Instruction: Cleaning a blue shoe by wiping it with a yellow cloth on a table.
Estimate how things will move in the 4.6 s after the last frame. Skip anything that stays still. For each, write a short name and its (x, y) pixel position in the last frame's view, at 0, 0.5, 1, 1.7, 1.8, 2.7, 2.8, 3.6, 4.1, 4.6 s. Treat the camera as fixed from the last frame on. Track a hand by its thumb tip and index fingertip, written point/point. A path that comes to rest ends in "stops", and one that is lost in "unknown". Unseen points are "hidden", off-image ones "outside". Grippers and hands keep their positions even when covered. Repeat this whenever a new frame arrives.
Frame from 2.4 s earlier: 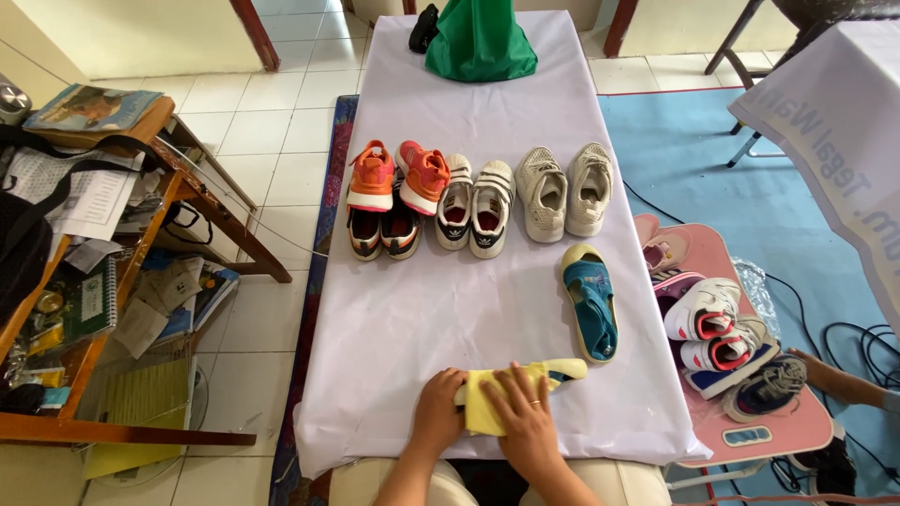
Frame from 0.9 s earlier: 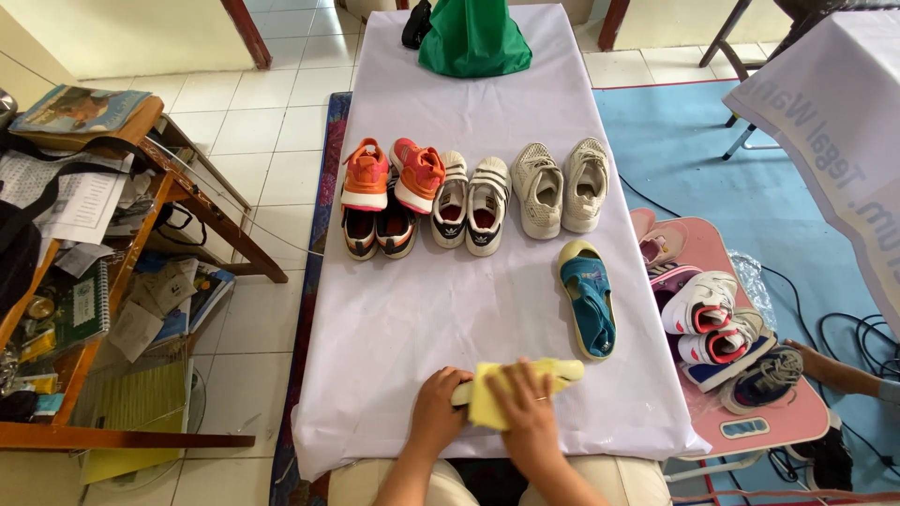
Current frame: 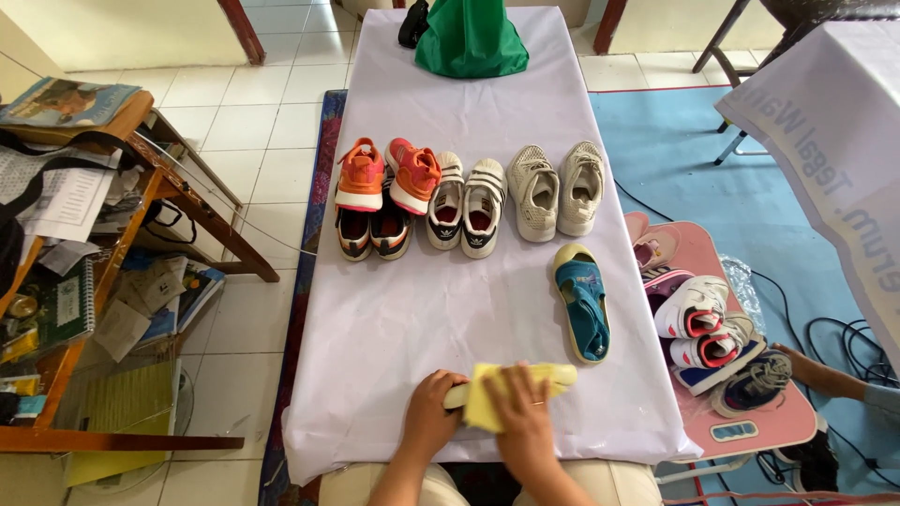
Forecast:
blue shoe with cream sole: (534, 378) (509, 390) (536, 378) (490, 396) (532, 375) (540, 377) (534, 374) (533, 374) (498, 394) (499, 394)
yellow cloth: (501, 394) (550, 375) (477, 405) (527, 384) (488, 399) (481, 400) (491, 398) (492, 398) (536, 379) (539, 376)
right hand: (514, 428)/(487, 380) (556, 406)/(548, 362) (492, 436)/(461, 392) (534, 418)/(517, 370) (507, 426)/(480, 384) (500, 426)/(470, 386) (510, 424)/(482, 381) (510, 425)/(483, 382) (540, 411)/(531, 363) (546, 410)/(537, 362)

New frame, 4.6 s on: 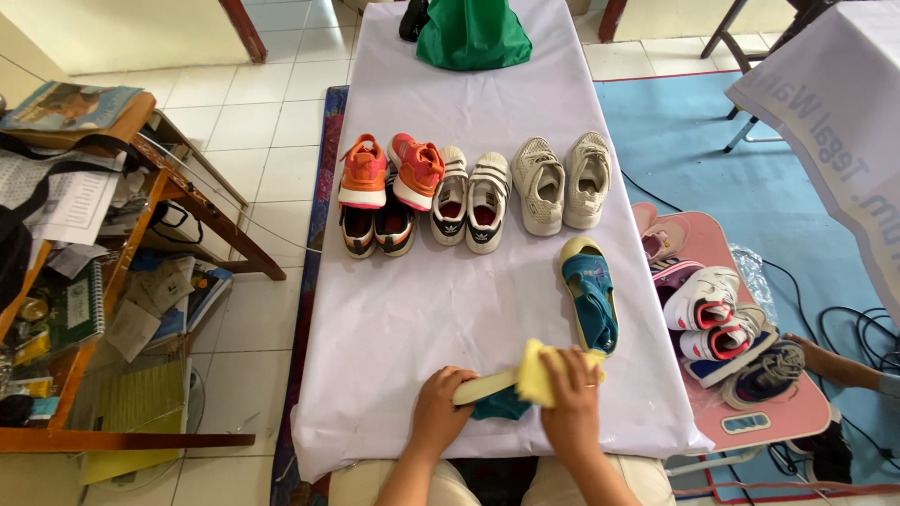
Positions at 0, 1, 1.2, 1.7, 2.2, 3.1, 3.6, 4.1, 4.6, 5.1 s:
blue shoe with cream sole: (506, 389) (518, 383) (514, 385) (532, 376) (512, 386) (508, 388) (508, 391) (536, 377) (516, 386) (547, 376)
yellow cloth: (546, 371) (562, 368) (551, 371) (505, 391) (548, 370) (544, 373) (544, 371) (499, 391) (557, 368) (486, 398)
right hand: (554, 404)/(543, 357) (564, 397)/(562, 353) (555, 402)/(549, 356) (524, 416)/(494, 374) (555, 402)/(544, 355) (549, 405)/(541, 358) (553, 401)/(541, 357) (519, 423)/(489, 376) (564, 402)/(555, 354) (508, 422)/(476, 384)

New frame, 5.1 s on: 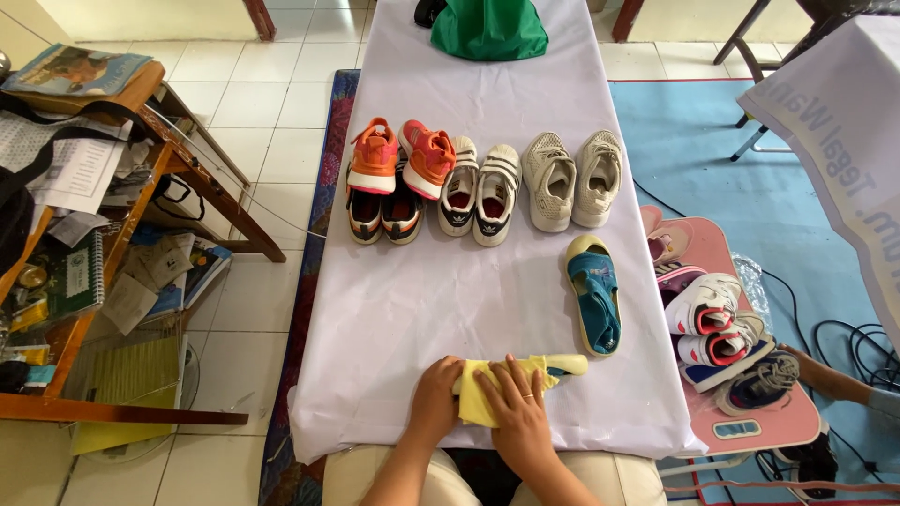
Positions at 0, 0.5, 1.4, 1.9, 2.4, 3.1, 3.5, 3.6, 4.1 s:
blue shoe with cream sole: (550, 371) (517, 378) (519, 378) (544, 368) (507, 384) (518, 379) (526, 374) (533, 370) (511, 382)
yellow cloth: (488, 389) (562, 363) (567, 363) (495, 388) (545, 369) (561, 363) (502, 385) (496, 386) (548, 369)
right hand: (508, 414)/(479, 375) (565, 392)/(566, 349) (570, 395)/(569, 349) (514, 415)/(486, 370) (550, 402)/(541, 354) (567, 395)/(562, 348) (521, 414)/(493, 368) (514, 413)/(487, 369) (552, 403)/(545, 354)

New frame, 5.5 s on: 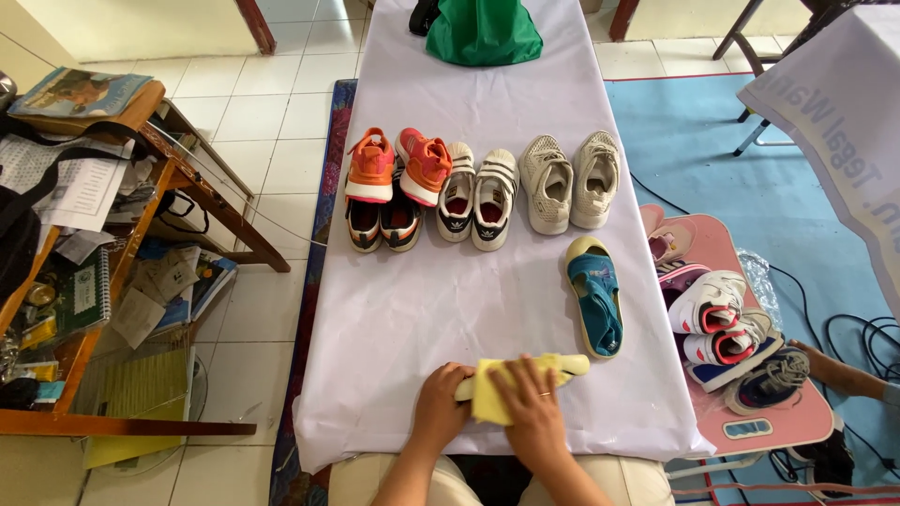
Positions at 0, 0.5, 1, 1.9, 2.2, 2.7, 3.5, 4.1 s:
blue shoe with cream sole: (537, 371) (518, 381) (548, 368) (548, 369) (511, 386) (544, 370) (541, 369) (505, 377)
yellow cloth: (502, 389) (563, 367) (493, 392) (483, 397) (547, 367) (481, 397) (495, 398) (543, 374)
right hand: (521, 417)/(493, 372) (567, 395)/(568, 351) (514, 419)/(482, 377) (498, 420)/(468, 383) (556, 396)/(549, 351) (501, 420)/(470, 382) (515, 423)/(484, 384) (551, 408)/(545, 362)

